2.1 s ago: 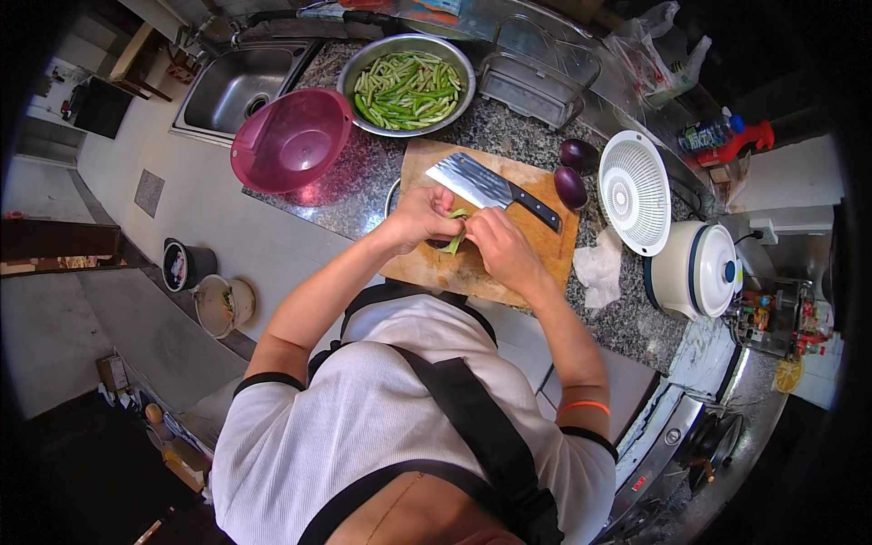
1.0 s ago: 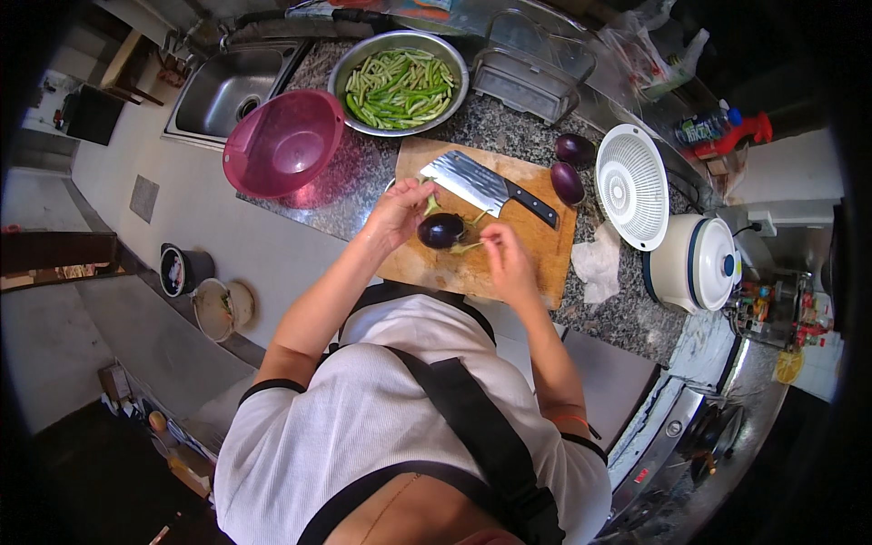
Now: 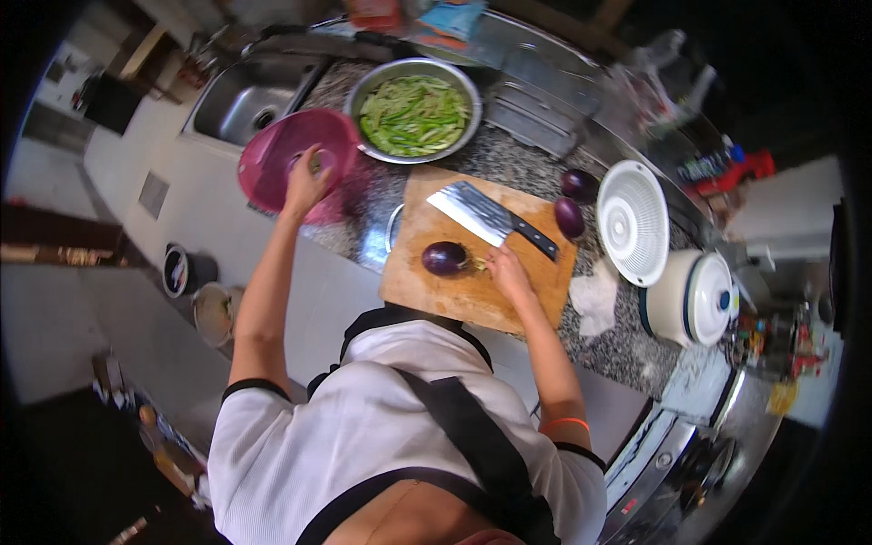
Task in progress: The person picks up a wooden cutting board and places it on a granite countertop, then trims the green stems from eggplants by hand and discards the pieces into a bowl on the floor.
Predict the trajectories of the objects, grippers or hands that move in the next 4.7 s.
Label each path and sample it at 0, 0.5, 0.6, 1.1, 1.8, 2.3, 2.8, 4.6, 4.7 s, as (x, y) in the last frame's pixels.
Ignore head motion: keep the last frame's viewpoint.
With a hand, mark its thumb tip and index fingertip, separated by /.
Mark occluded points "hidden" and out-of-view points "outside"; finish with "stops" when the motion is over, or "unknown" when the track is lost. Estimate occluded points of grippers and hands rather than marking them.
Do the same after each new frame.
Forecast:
purple eggplant: (570, 217) (570, 217) (570, 217) (570, 221) (514, 284) (350, 350) (218, 398) (127, 344) (126, 343)
green eggplant stem: (316, 163) (306, 165) (304, 165) (295, 166) stops
green eggplant stem: hidden hidden hidden hidden (520, 298) (387, 345) hidden (133, 332) (134, 331)
left hand: (331, 168)/(324, 148) (313, 154)/(298, 140) (324, 159)/(311, 141) (541, 225)/(566, 201) (497, 275)/(521, 264) (343, 342)/(351, 326) (223, 394)/(216, 382) (136, 350)/(130, 343) (136, 350)/(129, 342)
right hand: (490, 265)/(492, 259) (489, 278)/(491, 273) (498, 284)/(498, 278) (541, 295)/(531, 298) (535, 288)/(514, 294) (377, 336)/(375, 353) (239, 385)/(239, 391) (131, 331)/(136, 333) (131, 330)/(137, 332)

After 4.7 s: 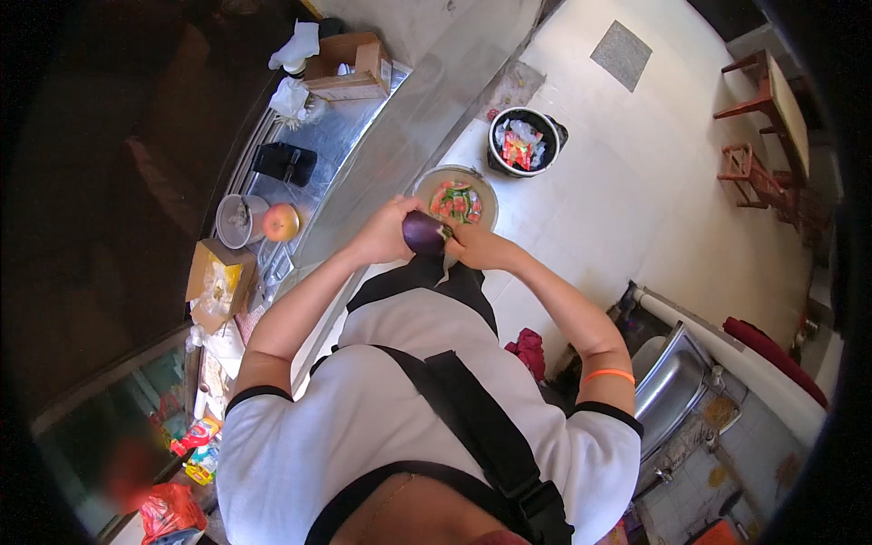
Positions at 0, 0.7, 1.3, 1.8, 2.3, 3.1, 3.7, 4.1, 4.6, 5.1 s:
purple eggplant: (424, 233) (427, 229) (416, 234) (412, 235) (410, 232) (475, 243) (480, 420) (457, 500) (483, 522) (478, 530)
green eggplant stem: (448, 233) (456, 230) (462, 233) (441, 249) (443, 246) (495, 264) (476, 441) (420, 506) (417, 535) outside
left hand: (410, 250)/(425, 215) (420, 252)/(432, 216) (420, 264)/(431, 217) (410, 258)/(423, 229) (411, 254)/(421, 231) (469, 270)/(484, 236) (462, 425)/(489, 414) (449, 503)/(464, 491) (474, 518)/(493, 516) outside
right hand: (451, 241)/(445, 232) (453, 238)/(446, 239) (469, 239)/(448, 230) (431, 259)/(436, 254) (482, 208)/(481, 213) (485, 272)/(498, 253) (473, 444)/(479, 444) (417, 507)/(421, 508) (413, 537)/(414, 537) outside

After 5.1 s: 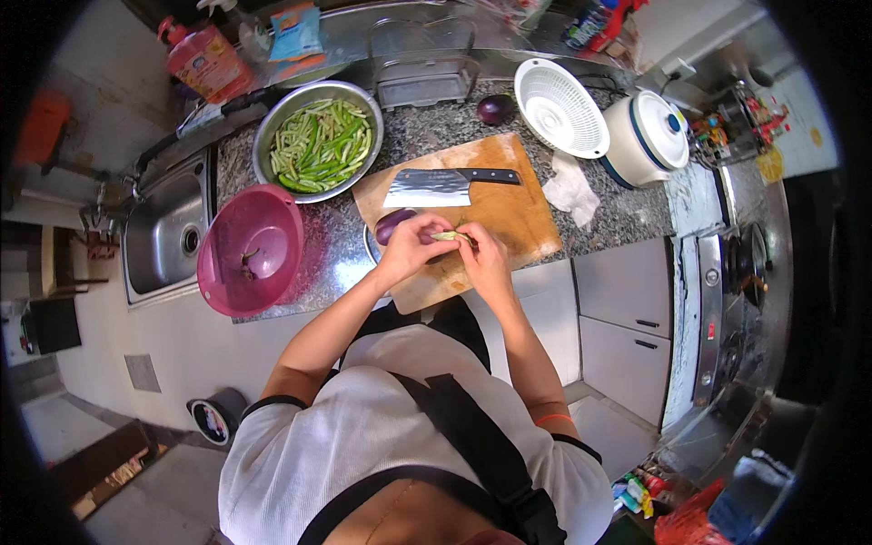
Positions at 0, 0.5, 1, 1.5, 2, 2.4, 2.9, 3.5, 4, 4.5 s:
green eggplant stem: (448, 237) (444, 208) (491, 207) (474, 221) (435, 239) (426, 219) (457, 239) (460, 260) (369, 369) (319, 482)
left hand: (449, 242)/(446, 225) (422, 208)/(429, 203) (489, 205)/(489, 201) (487, 216)/(484, 215) (433, 208)/(436, 206) (411, 202)/(410, 206) (453, 218)/(459, 224) (458, 249)/(463, 255) (374, 367)/(371, 364) (308, 486)/(310, 478)
right hand: (459, 239)/(464, 232) (489, 198)/(487, 192) (505, 206)/(503, 198) (500, 202)/(500, 195) (482, 214)/(484, 210) (469, 222)/(466, 213) (464, 208)/(462, 205) (457, 240)/(451, 239) (362, 356)/(364, 349) (307, 483)/(303, 481)

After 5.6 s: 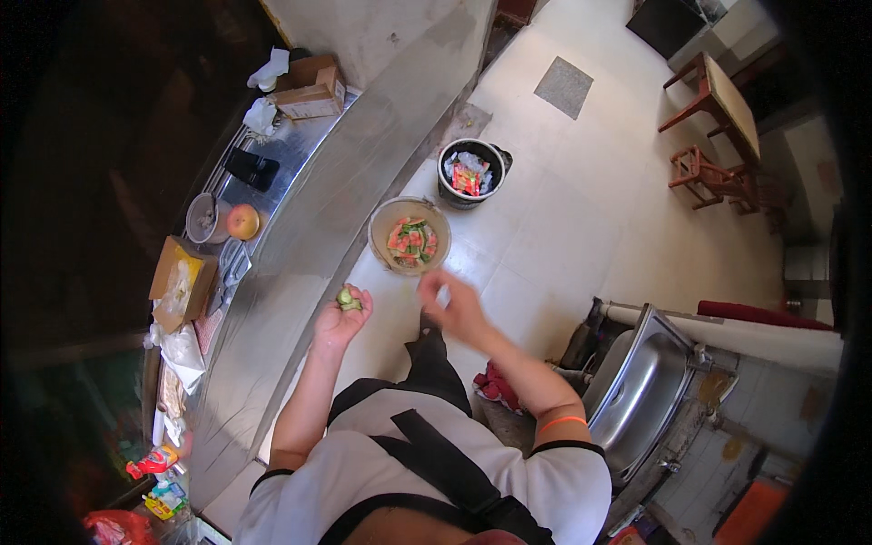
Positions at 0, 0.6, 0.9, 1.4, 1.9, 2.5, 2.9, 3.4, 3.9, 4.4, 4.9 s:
green eggplant stem: (347, 300) (341, 298) (388, 311) (427, 450) outside outside stops
left hand: (342, 287)/(344, 285) (330, 282)/(337, 284) (384, 295)/(389, 299) (427, 446)/(435, 441) outside outside outside outside outside outside outside
right hand: (422, 298)/(424, 292) (498, 150)/(499, 152) (472, 285)/(465, 277) (426, 456)/(437, 434) outside/(414, 543) outside outside outside outside outside outside

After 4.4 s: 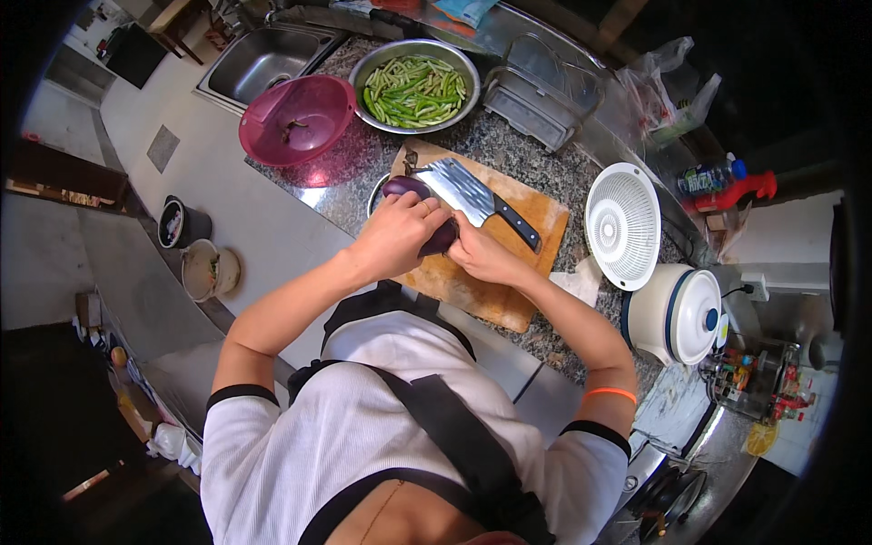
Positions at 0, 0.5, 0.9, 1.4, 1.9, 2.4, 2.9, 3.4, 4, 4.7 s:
purple eggplant: (437, 236) (423, 232) (431, 228) (440, 227) (426, 237) (411, 227) (443, 215) (464, 206) (449, 201) (449, 201)
green eggplant stem: (460, 227) (448, 233) (458, 225) (465, 227) (444, 254) (440, 251) (489, 241) (521, 261) (427, 223) (204, 264)
left hand: (419, 249)/(446, 214) (413, 248)/(433, 213) (426, 250)/(445, 207) (431, 247)/(453, 209) (417, 257)/(438, 221) (407, 254)/(426, 216) (435, 214)/(459, 196) (446, 219)/(471, 197) (426, 228)/(423, 223) (203, 270)/(203, 271)
right hand: (451, 244)/(449, 221) (447, 239)/(444, 224) (456, 234)/(446, 230) (457, 235)/(444, 215) (448, 254)/(447, 243) (447, 249)/(439, 233) (499, 242)/(482, 254) (524, 260)/(520, 251) (432, 223)/(435, 219) (200, 262)/(207, 256)

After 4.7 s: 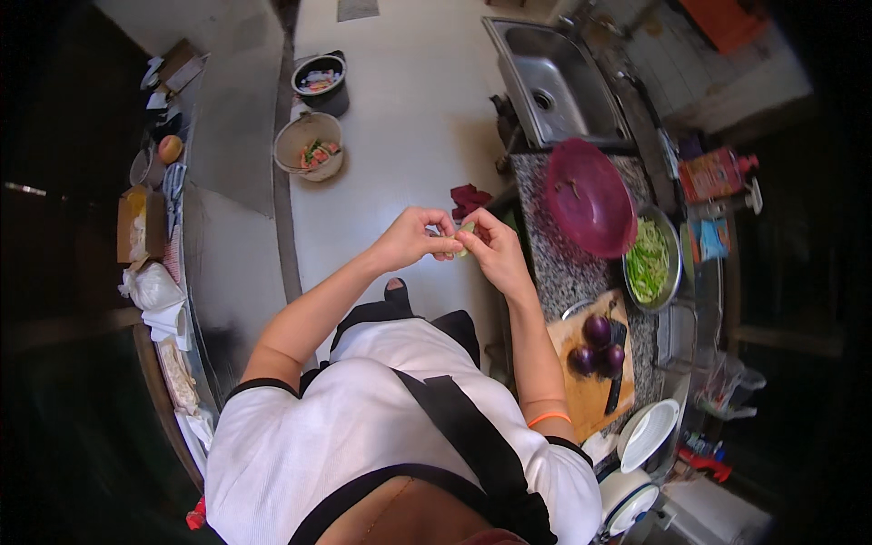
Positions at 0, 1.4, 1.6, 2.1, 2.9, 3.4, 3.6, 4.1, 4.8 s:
green eggplant stem: (462, 240) (289, 31) (282, 26) (269, 4) outside (241, 11) stops
left hand: (458, 247)/(453, 243) (272, 37)/(265, 39) (263, 34)/(258, 36) (256, 11)/(260, 11) outside (231, 13)/(234, 13) (235, 7)/(238, 8) (230, 19)/(235, 19) (251, 6)/(252, 7)
right hand: (459, 234)/(468, 234) (300, 27)/(301, 25) (296, 21)/(297, 20) (277, 2)/(278, 0) outside outside (264, 1)/(262, 0) (252, 11)/(254, 11) (253, 4)/(258, 0)

